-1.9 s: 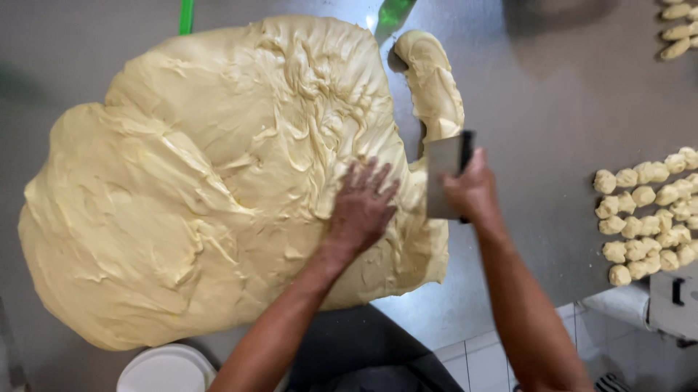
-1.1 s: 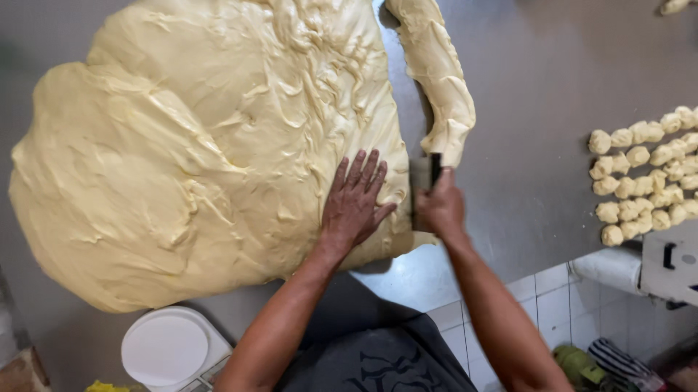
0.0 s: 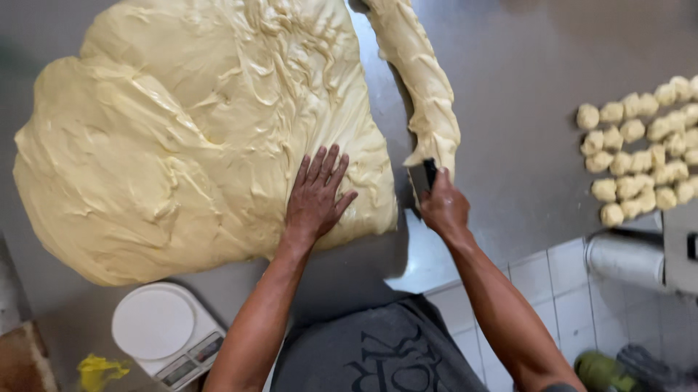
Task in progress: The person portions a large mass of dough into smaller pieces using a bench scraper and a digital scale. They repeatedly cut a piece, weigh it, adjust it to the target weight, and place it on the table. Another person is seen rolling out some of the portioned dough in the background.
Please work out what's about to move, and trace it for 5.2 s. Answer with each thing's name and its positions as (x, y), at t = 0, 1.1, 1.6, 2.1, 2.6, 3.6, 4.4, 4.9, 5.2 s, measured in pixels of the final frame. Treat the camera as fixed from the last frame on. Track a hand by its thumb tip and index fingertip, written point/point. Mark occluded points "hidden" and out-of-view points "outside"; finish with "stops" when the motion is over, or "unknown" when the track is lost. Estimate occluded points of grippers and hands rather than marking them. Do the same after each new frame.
metal bench scraper with black handle: (422, 180) outside (410, 140) (500, 160) (503, 118) (523, 158) (551, 209) (316, 308) (286, 291)
long strip of dough: (429, 87) (412, 117) (440, 171) (475, 232) (430, 233) (424, 242) (437, 253) (431, 260) (422, 266)
left hand: (358, 193)/(349, 156) (459, 204)/(420, 169) (443, 203)/(422, 169) (431, 290)/(446, 265) (333, 315)/(324, 283) (358, 303)/(341, 273) (321, 309)/(302, 279) (286, 316)/(275, 297) (280, 317)/(273, 300)
right hand: (425, 194)/(442, 172) outside (428, 146)/(412, 143) (517, 170)/(495, 141) (500, 114)/(510, 109) (526, 141)/(519, 147) (549, 194)/(558, 199) (305, 313)/(319, 286) (286, 304)/(300, 275)

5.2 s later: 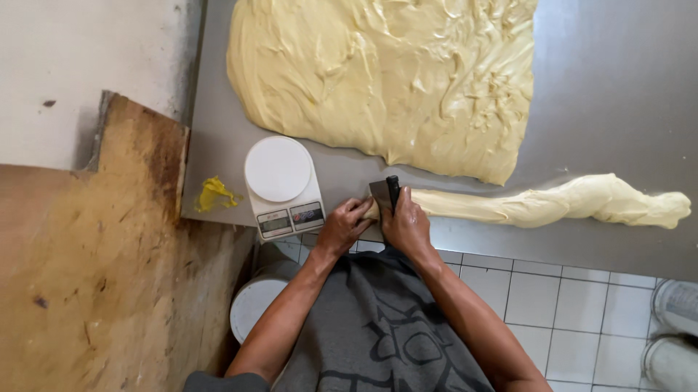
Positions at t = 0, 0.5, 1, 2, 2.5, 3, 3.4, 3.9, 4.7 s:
metal bench scraper with black handle: (386, 199) (383, 207) (415, 215) (383, 213) (402, 223) (398, 223) (428, 230) (531, 242) (409, 208)
long strip of dough: (540, 207) (533, 210) (526, 214) (533, 210) (531, 210) (538, 204) stops
small dough piece: (372, 209) (277, 168) (270, 168) (270, 168) (270, 168) (270, 168) (282, 164) (594, 149) (558, 173)
left hand: (374, 218)/(376, 199) (279, 182)/(269, 151) (386, 219)/(381, 210) (321, 179)/(309, 161) (377, 212)/(375, 208) (344, 201)/(345, 188) (296, 172)/(290, 156) (621, 193)/(628, 131) (391, 219)/(387, 194)
right hand: (383, 211)/(404, 190) (373, 203)/(391, 190) (397, 210)/(414, 202) (368, 211)/(385, 197) (388, 214)/(405, 206) (387, 222)/(407, 213) (420, 225)/(435, 219) (524, 229)/(539, 234) (406, 210)/(422, 190)

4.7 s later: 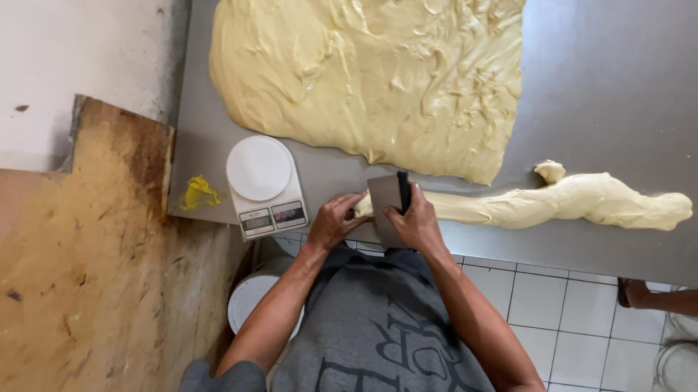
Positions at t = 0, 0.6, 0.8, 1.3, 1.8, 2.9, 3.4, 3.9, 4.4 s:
metal bench scraper with black handle: (389, 207) (373, 203) (372, 208) (398, 223) (379, 223) (467, 230) (528, 242) (410, 210) (369, 198)
small dough piece: hidden (275, 167) (268, 164) (268, 164) (268, 164) (326, 150) (544, 81) stops
left hand: (372, 218)/(368, 193) (280, 175)/(273, 156) (307, 191)/(302, 166) (369, 219)/(366, 213) (357, 221)/(359, 215) (338, 156)/(339, 150) (527, 170)/(544, 141) (379, 222)/(380, 195) (357, 216)/(359, 207)
right hand: (386, 209)/(403, 189) (365, 206)/(384, 188) (360, 206)/(376, 192) (382, 221)/(400, 207) (370, 221)/(386, 205) (461, 224)/(476, 213) (523, 229)/(539, 232) (402, 209)/(420, 194) (367, 210)/(388, 186)

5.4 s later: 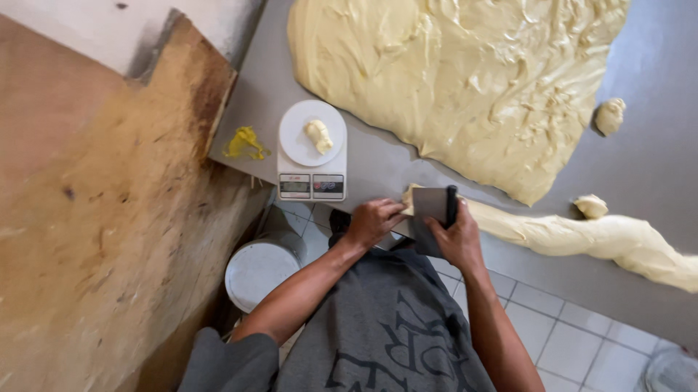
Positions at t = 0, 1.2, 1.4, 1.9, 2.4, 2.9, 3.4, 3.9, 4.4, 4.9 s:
metal bench scraper with black handle: (434, 218) (438, 219) (435, 222) (418, 218) (394, 214) (437, 222) (521, 256) (564, 282) (455, 216) (420, 203)
long strip of dough: (562, 236) (563, 237) (561, 238) (562, 236) (562, 236) (562, 236) (562, 236) (562, 236) (582, 237) (584, 238)
small dough piece: (318, 136) (318, 136) (318, 136) (318, 136) (318, 136) (317, 135) (434, 101) (645, 150) stops
left hand: (408, 215)/(405, 211) (415, 210)/(411, 201) (408, 207)/(408, 205) (397, 204)/(401, 200) (373, 186)/(374, 182) (328, 148)/(315, 134) (461, 122)/(433, 66) (591, 221)/(623, 200) (416, 219)/(424, 193) (404, 205)/(406, 196)
right hand: (423, 216)/(447, 203) (427, 208)/(445, 203) (426, 215)/(446, 211) (408, 211)/(427, 208) (388, 207)/(408, 198) (438, 218)/(468, 208) (518, 246)/(532, 245) (561, 266)/(571, 277) (451, 215)/(469, 203) (413, 203)/(436, 192)

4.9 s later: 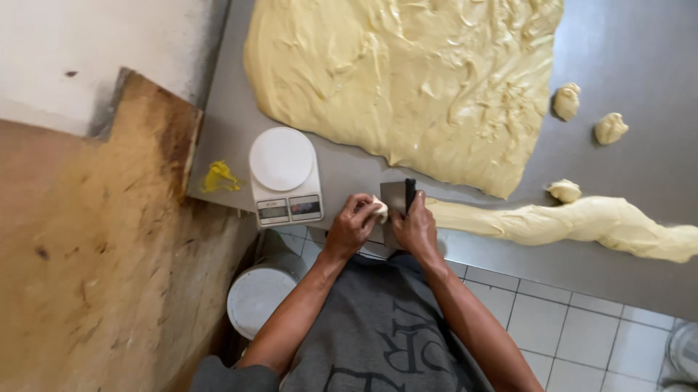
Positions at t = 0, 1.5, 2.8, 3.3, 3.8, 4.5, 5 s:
metal bench scraper with black handle: (398, 209) (415, 231) (494, 245) (425, 216) (410, 218) (443, 232) (419, 226)
long strip of dough: (556, 223) (556, 223) (587, 221) (563, 223) (559, 225) (551, 225) (553, 226)
small dough piece: (376, 209) (612, 30) stops
small dough piece: hidden hidden hidden (401, 216) (330, 179) (287, 160) (287, 160)
left hand: (380, 214)/(381, 205) (331, 187)/(323, 174) (437, 231)/(431, 191) (404, 227)/(408, 216) (329, 187)/(331, 176) (414, 227)/(411, 219) (401, 227)/(398, 223)
right hand: (391, 211)/(413, 196) (405, 229)/(424, 218) (485, 241)/(500, 234) (421, 222)/(441, 204) (399, 215)/(419, 204) (429, 224)/(448, 215) (410, 230)/(431, 213)

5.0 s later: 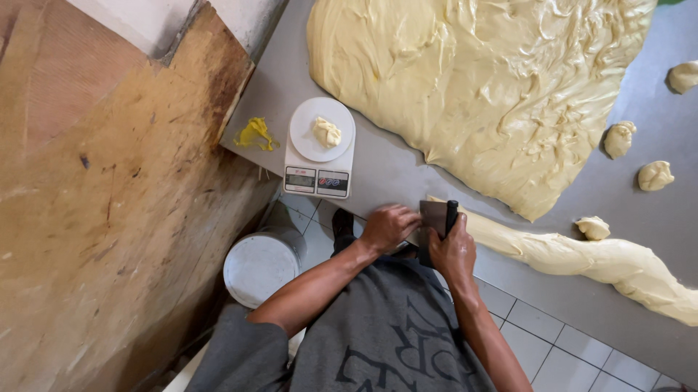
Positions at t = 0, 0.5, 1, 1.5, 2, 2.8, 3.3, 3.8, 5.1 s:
metal bench scraper with black handle: (438, 229) (433, 228) (464, 237) (444, 236) (435, 230) (483, 246) (570, 289) (514, 250) (482, 232)
long strip of dough: (578, 258) (578, 258) (585, 258) (585, 257) (585, 257) (585, 257) (585, 257) (580, 259) (595, 259)
small dough piece: (326, 132) (324, 131) (324, 131) (324, 131) (324, 131) (373, 118) outside (679, 133) (679, 133)
left hand: (422, 224)/(420, 221) (348, 141)/(336, 117) (437, 223)/(437, 216) (422, 219)/(425, 215) (416, 210)/(418, 205) (400, 130)/(377, 91) outside (451, 239)/(459, 206) (449, 228)/(452, 218)
right hand: (429, 231)/(454, 218) (419, 222)/(443, 217) (452, 224)/(472, 223) (431, 224)/(454, 229) (427, 218)/(445, 220) (483, 243)/(498, 244) (576, 278)/(583, 275) (505, 242)/(524, 242) (472, 221)/(493, 220)

